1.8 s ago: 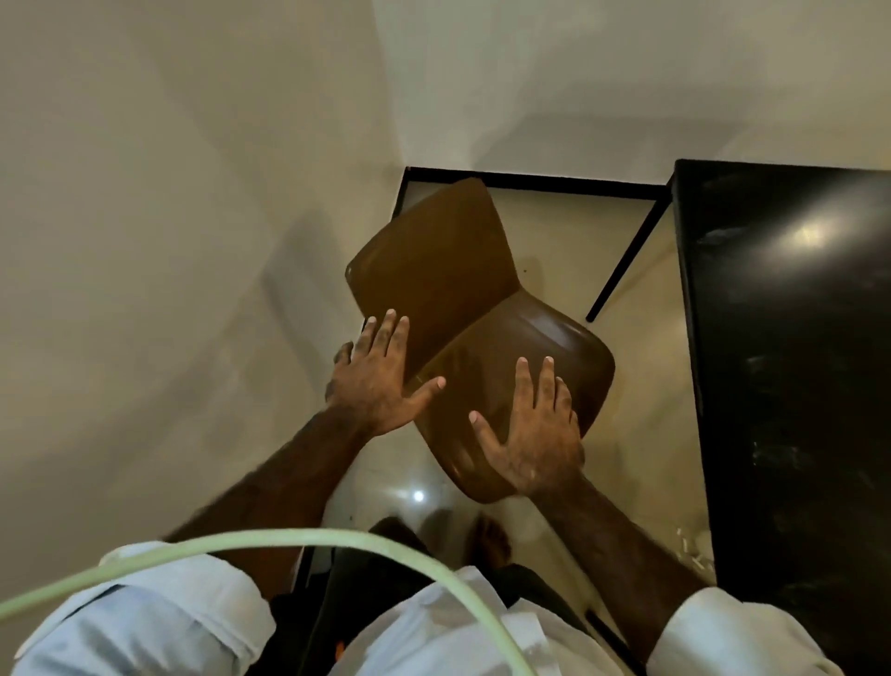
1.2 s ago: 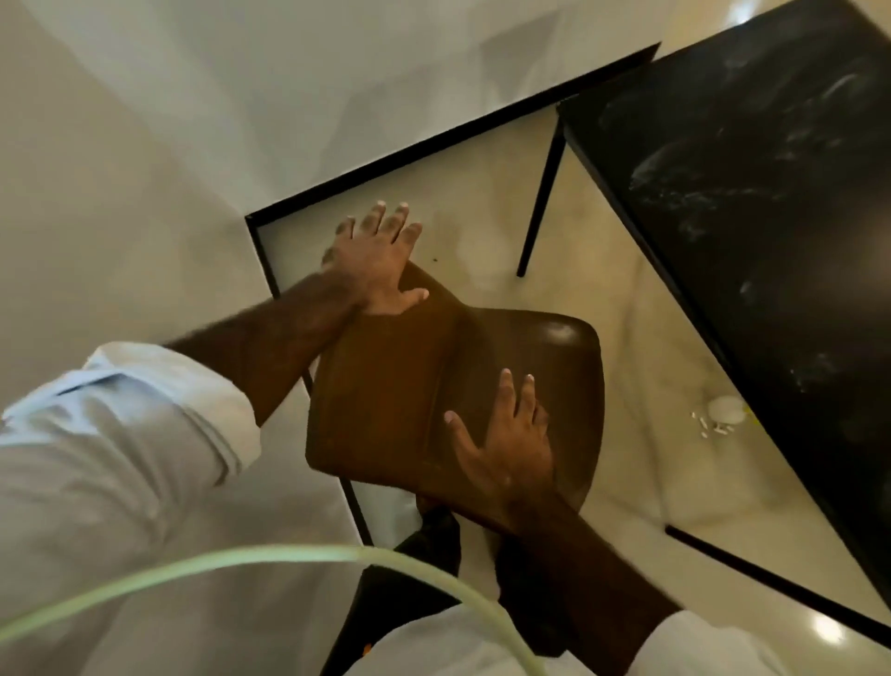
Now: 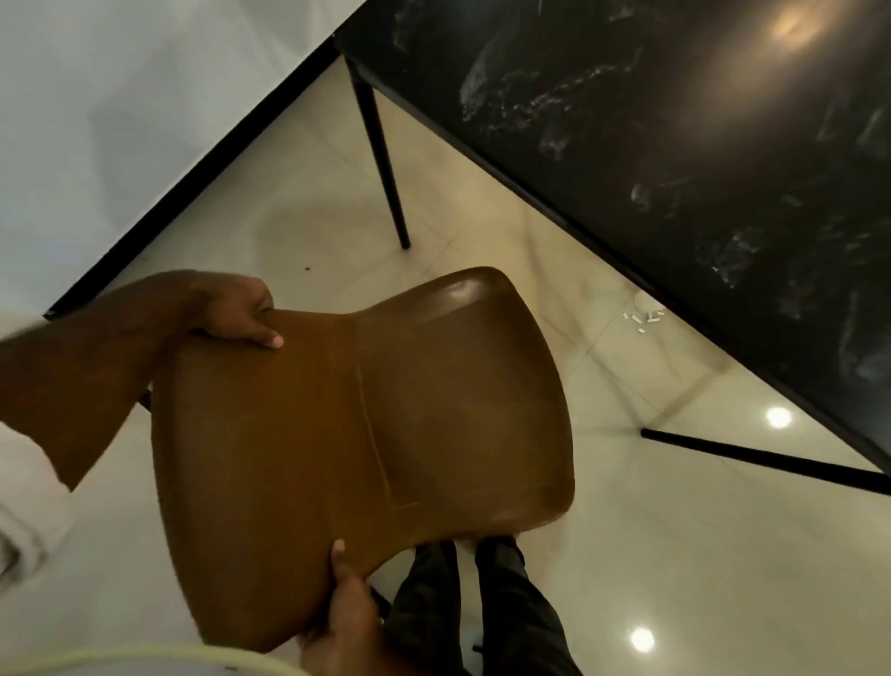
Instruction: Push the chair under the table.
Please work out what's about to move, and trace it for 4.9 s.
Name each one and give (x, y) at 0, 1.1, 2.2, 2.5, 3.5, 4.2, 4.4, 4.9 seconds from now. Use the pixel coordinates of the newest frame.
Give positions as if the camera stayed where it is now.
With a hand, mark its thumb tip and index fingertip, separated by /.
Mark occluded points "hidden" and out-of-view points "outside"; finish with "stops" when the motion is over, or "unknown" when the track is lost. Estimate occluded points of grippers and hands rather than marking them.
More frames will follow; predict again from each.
brown leather chair: (369, 432) (521, 381) (512, 374) (524, 367) (661, 328) (661, 328) (661, 328) hidden
left hand: (281, 342)/(262, 335) (448, 330)/(411, 326) (436, 326)/(402, 326) (450, 304)/(422, 300) (698, 427)/(691, 322) outside outside outside
right hand: (318, 546)/(330, 562) (609, 457)/(604, 469) (598, 456)/(595, 467) (609, 435)/(607, 451) (747, 492)/(790, 497) outside outside outside

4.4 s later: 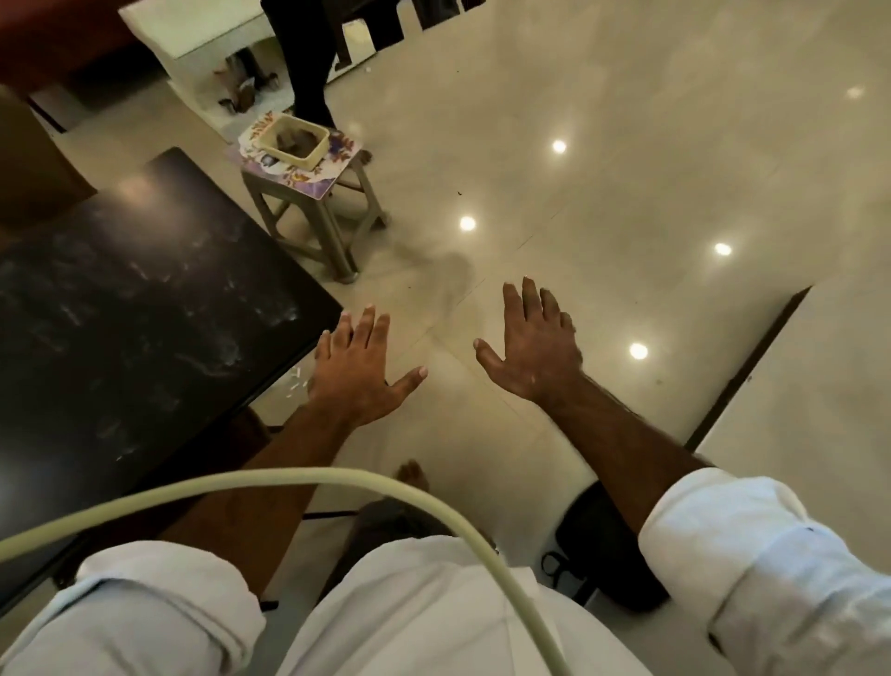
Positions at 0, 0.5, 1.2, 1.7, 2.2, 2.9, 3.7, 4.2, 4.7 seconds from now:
brown leather chair: (35, 178) (35, 178) (35, 178) (35, 178) (35, 178) (35, 178) (35, 178) (35, 178) (13, 184)
left hand: (425, 365)/(381, 308) (430, 221)/(385, 187) (385, 83)/(381, 103) (338, 14)/(311, 26) outside outside outside outside outside/(22, 146)
right hand: (477, 342)/(514, 286) (469, 212)/(498, 163) (434, 69)/(438, 36) outside outside outside outside outside outside

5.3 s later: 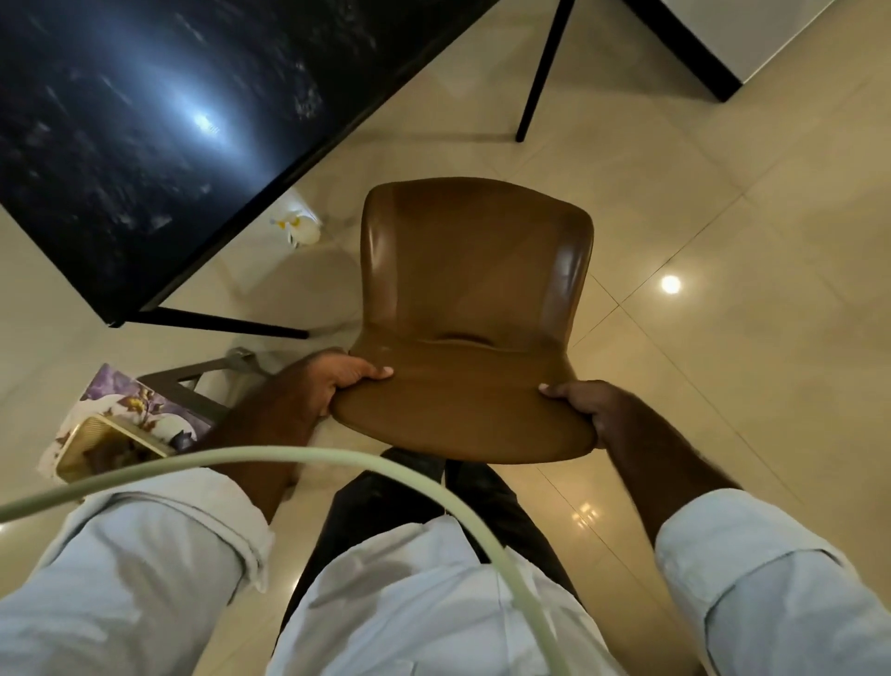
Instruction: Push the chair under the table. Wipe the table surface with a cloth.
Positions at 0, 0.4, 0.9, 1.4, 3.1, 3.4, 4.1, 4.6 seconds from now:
brown leather chair: (471, 334) (475, 335) (483, 276) (473, 228) hidden (452, 176) (425, 159) (425, 159)
left hand: (399, 377)/(374, 379) (395, 370)/(376, 368) (420, 327)/(401, 341) (454, 273)/(444, 288) unknown
right hand: (535, 388)/(558, 400) (546, 383)/(573, 394) (577, 273)/(602, 278) (567, 171)/(590, 168) unknown

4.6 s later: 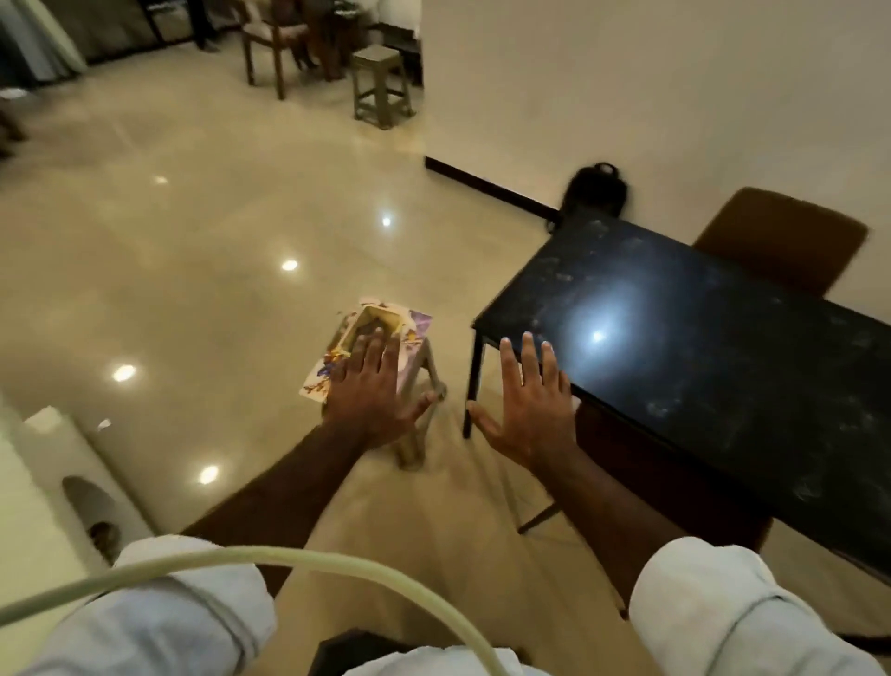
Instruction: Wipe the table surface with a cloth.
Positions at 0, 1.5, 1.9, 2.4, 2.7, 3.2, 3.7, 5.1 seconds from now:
left hand: (434, 389)/(394, 333) (177, 228)/(147, 193) (178, 174)/(162, 140) (272, 132)/(272, 103) (336, 115)/(345, 89) (427, 108)/(458, 87) (482, 153)/(530, 137) (377, 305)/(356, 329)
right hand: (467, 402)/(508, 341) (205, 229)/(232, 188) (203, 174)/(236, 143) (290, 135)/(322, 114) (352, 117)/(386, 101) (436, 109)/(470, 104) (481, 162)/(506, 161) (354, 302)/(335, 316)

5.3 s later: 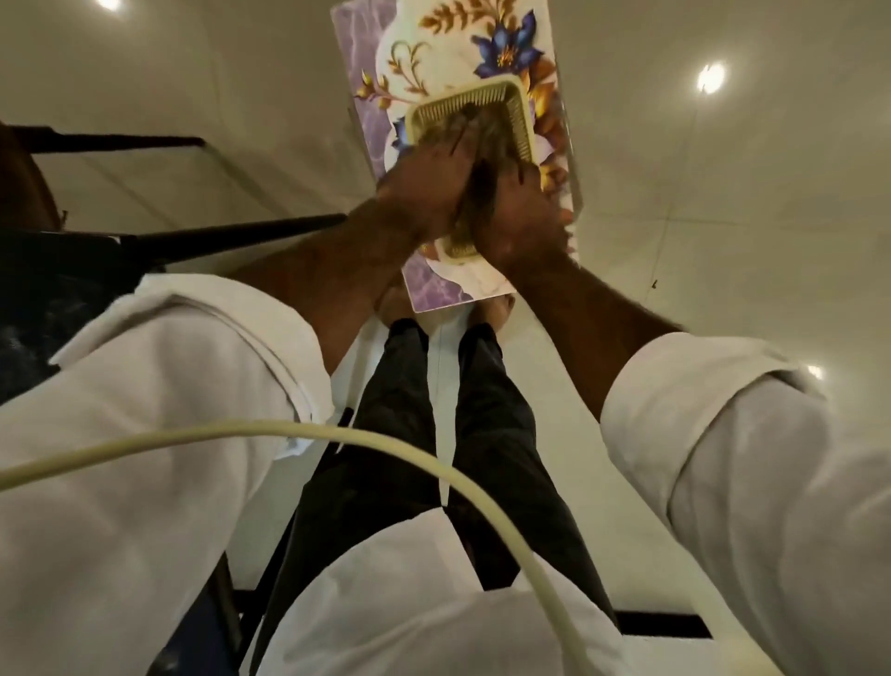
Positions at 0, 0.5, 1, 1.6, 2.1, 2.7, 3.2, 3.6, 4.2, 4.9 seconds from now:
beige-brown striped cloth: (484, 151) (481, 176) (361, 216) outside outside outside outside (31, 472) (73, 543) (110, 564)
left hand: (455, 196)/(471, 114) (475, 178)/(478, 149) (353, 251)/(345, 175) outside (59, 521)/outside (60, 497)/outside (51, 501)/outside (52, 517)/outside (79, 563)/(14, 574) (101, 615)/(44, 625)
right hand: (472, 198)/(503, 159) (484, 193)/(501, 169) (363, 256)/(383, 183) outside outside outside outside (79, 468)/(17, 434) (121, 531)/(61, 506) (154, 548)/(97, 522)

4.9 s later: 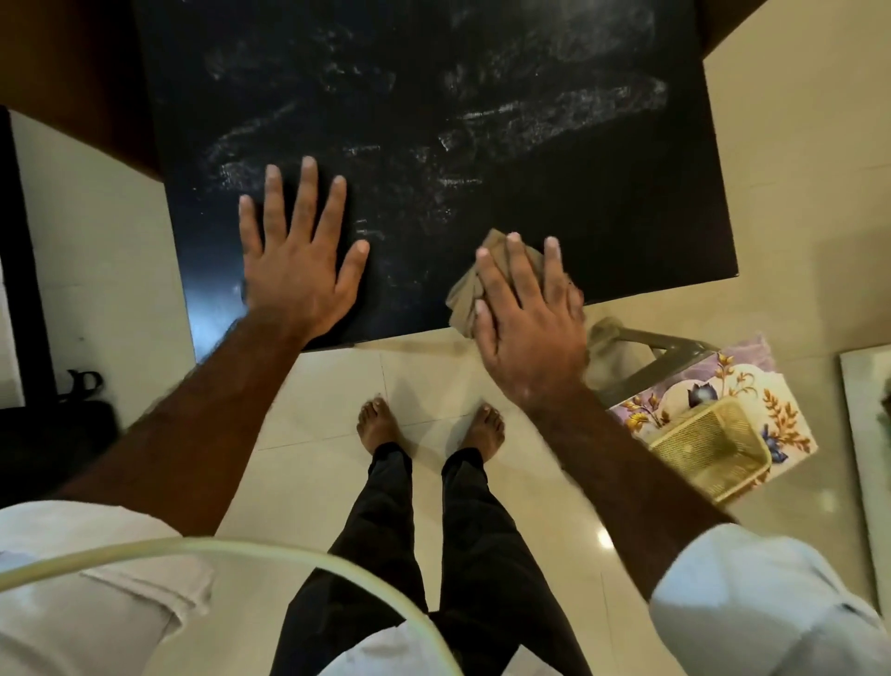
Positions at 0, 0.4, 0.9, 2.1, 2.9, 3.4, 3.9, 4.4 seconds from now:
beige-brown striped cloth: (501, 282) (431, 227) (436, 186) (317, 249) (202, 254) (241, 238) (311, 168) (308, 116)
left hand: (361, 238)/(330, 175) (344, 242)/(317, 181) (328, 230)/(308, 172) (383, 275)/(357, 207) (243, 268)/(218, 209) (292, 265)/(276, 197) (361, 179)/(333, 115) (355, 126)/(330, 70)
right hand: (483, 302)/(496, 245) (410, 242)/(423, 187) (410, 197)/(429, 148) (443, 212)/(460, 165) (431, 217)/(451, 177) (429, 216)/(449, 177) (437, 216)/(454, 176) (435, 214)/(459, 170)

